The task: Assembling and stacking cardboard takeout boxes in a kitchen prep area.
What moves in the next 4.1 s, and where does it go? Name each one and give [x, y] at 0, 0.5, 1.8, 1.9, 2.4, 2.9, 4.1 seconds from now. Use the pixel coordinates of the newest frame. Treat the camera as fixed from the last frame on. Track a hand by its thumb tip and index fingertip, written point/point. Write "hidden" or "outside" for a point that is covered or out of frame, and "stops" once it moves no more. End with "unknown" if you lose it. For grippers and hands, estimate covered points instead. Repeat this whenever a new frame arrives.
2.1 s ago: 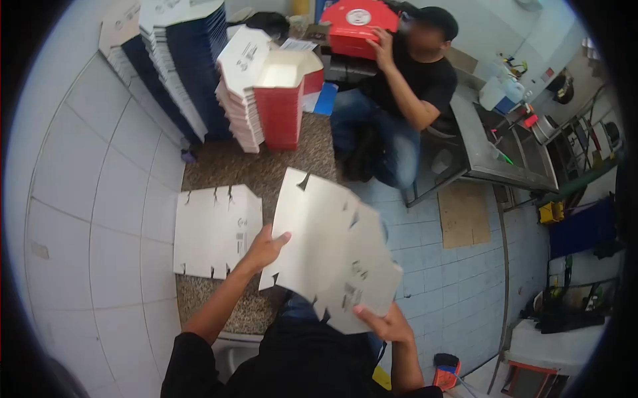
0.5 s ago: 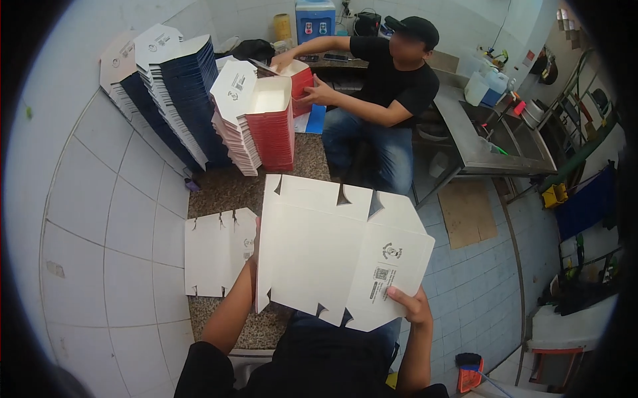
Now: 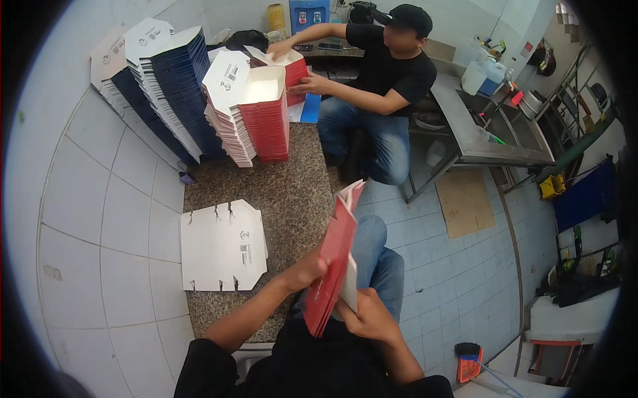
bunch of red-and-white box blanks: [337, 259] [333, 257] [332, 254] [326, 262] [355, 257] [345, 263] [341, 238]
left hand: [317, 262]/[346, 232] [309, 231]/[317, 234] [334, 227]/[352, 225] [325, 233]/[345, 231] [317, 241]/[318, 240] [306, 267]/[309, 263] [304, 235]/[307, 229]
right hand: [338, 301]/[334, 295] [346, 296]/[341, 287] [361, 281]/[363, 250] [386, 275]/[381, 269] [406, 235]/[405, 231] [374, 289]/[372, 290] [373, 270]/[371, 276]

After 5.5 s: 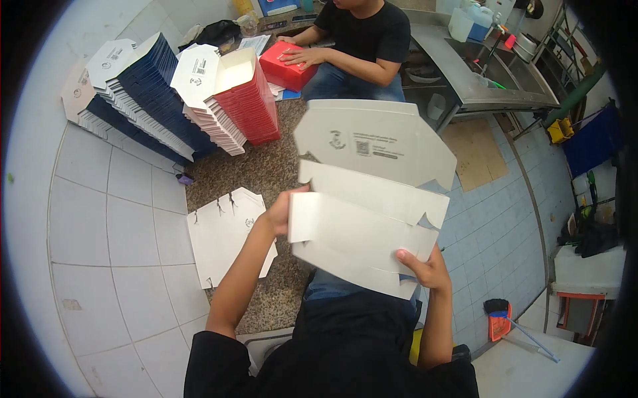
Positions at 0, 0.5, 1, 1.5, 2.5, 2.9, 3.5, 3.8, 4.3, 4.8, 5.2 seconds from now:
bunch of red-and-white box blanks: [369, 204] [308, 214] [348, 207] [351, 220] [350, 218] [362, 218] [350, 217] [351, 218] [360, 205] [365, 230] [341, 214]
left hand: [308, 185]/[329, 194] [313, 202]/[323, 209] [297, 205]/[323, 206] [321, 220]/[350, 222] [348, 234]/[346, 223] [358, 225]/[336, 220] [313, 207]/[322, 214] [302, 188]/[316, 205] [323, 192]/[327, 183] [331, 213]/[333, 207] [332, 195]/[329, 200]
right hand: [398, 251]/[394, 243] [334, 281]/[337, 282] [393, 238]/[390, 239] [380, 230]/[386, 220] [361, 230]/[389, 218] [370, 250]/[395, 230] [388, 243]/[391, 221] [393, 243]/[393, 225] [404, 248]/[409, 225] [409, 233]/[403, 230] [364, 243]/[366, 244]

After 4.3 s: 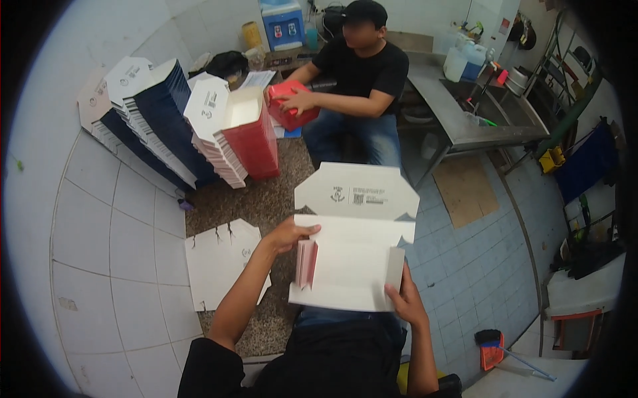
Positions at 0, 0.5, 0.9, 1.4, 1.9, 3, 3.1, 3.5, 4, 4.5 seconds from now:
bunch of red-and-white box blanks: [353, 241] [356, 263] [334, 247] [360, 259] [372, 260] [332, 258] [331, 258] [334, 249] [351, 255] [352, 257]
left hand: [320, 227]/[324, 220] [326, 247]/[328, 242] [328, 231]/[325, 235] [314, 248]/[329, 238] [353, 249]/[351, 246] [299, 247]/[314, 239] [295, 244]/[314, 231] [298, 226]/[321, 221] [319, 212]/[336, 219] [309, 276]/[318, 275]
right hand: [392, 281]/[398, 260] [397, 267]/[392, 264] [355, 274]/[357, 276] [405, 260]/[399, 259] [406, 247]/[405, 244] [384, 256]/[393, 231] [395, 256]/[408, 232] [378, 309]/[374, 297] [377, 312]/[375, 298] [372, 300]/[372, 295]

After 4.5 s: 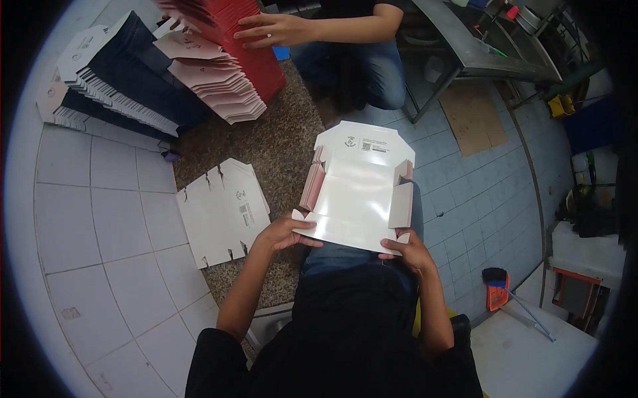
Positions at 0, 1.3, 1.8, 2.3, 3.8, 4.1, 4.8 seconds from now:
bunch of red-and-white box blanks: [357, 189] [365, 156] [361, 149] [365, 149] [260, 130] stops
left hand: [309, 216]/[320, 212] [340, 207]/[331, 204] [354, 220]/[346, 212] [351, 218]/[346, 212] [298, 203]/[300, 207] [285, 233]/[283, 231] [210, 233]/[192, 231]
right hand: [383, 240]/[382, 233] [397, 205]/[393, 198] [387, 201]/[391, 197] [379, 177]/[386, 176] [259, 227]/[258, 219] [260, 220]/[262, 201] [242, 206]/[247, 201]

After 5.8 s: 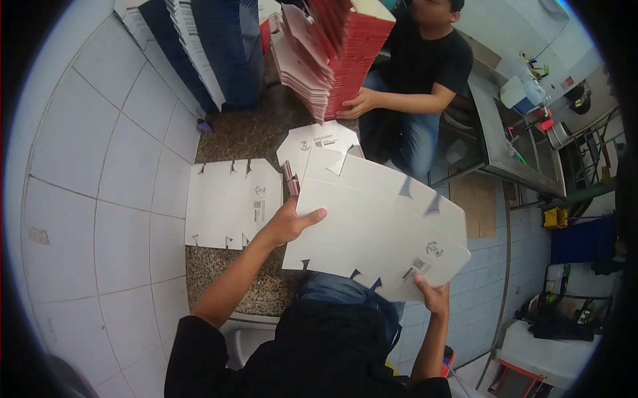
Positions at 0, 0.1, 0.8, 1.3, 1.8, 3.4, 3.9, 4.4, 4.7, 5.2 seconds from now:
bunch of red-and-white box blanks: [374, 227] [371, 227] [355, 243] [324, 234] [386, 237] [373, 255] [391, 241] [362, 255] stops
left hand: [324, 211]/[328, 198] [328, 206]/[329, 192] [310, 189]/[333, 196] [326, 194]/[331, 194] [340, 189]/[361, 200] [371, 228]/[374, 219] [363, 191]/[377, 192] [339, 243]/[343, 227] [331, 248]/[334, 238] [321, 263]/[327, 246]
right hand: [415, 278]/[418, 266] [411, 280]/[414, 268] [382, 292]/[378, 276] [355, 307]/[353, 302] [412, 284]/[409, 278] [391, 277]/[388, 265] [452, 259]/[449, 251] [410, 244]/[411, 235] [400, 241]/[400, 228] [403, 263]/[410, 263]

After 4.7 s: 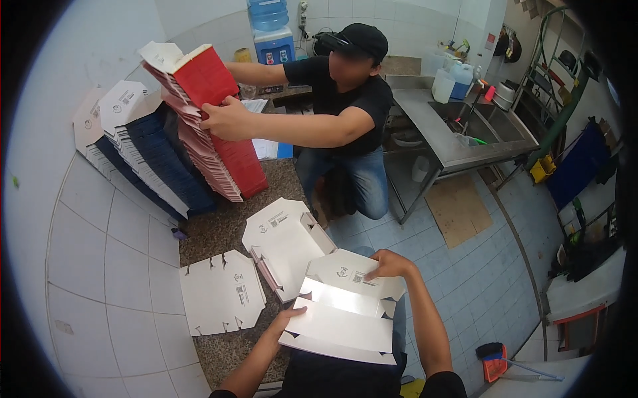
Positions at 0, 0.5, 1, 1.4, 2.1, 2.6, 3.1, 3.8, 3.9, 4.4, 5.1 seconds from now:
bunch of red-and-white box blanks: [346, 306] [346, 306] [346, 304] [355, 291] [319, 287] [327, 287] [299, 296] [353, 270] [356, 269] [385, 295] [353, 284]
left hand: [307, 308]/[311, 299] [306, 323]/[310, 307] [305, 319]/[311, 306] [311, 310]/[313, 294] [322, 273]/[326, 266] [311, 273]/[318, 264] [294, 278]/[309, 277] [320, 293]/[334, 275] [331, 302]/[340, 275] [360, 347]/[373, 310] [314, 295]/[320, 286]
right hand: [369, 280]/[368, 269] [386, 297]/[397, 294] [378, 324]/[374, 321] [384, 320]/[388, 307] [344, 334]/[343, 325] [367, 328]/[364, 314] [343, 344]/[336, 326] [388, 291]/[389, 285] [389, 285]/[389, 279] [385, 288]/[382, 277] [393, 298]/[389, 296]

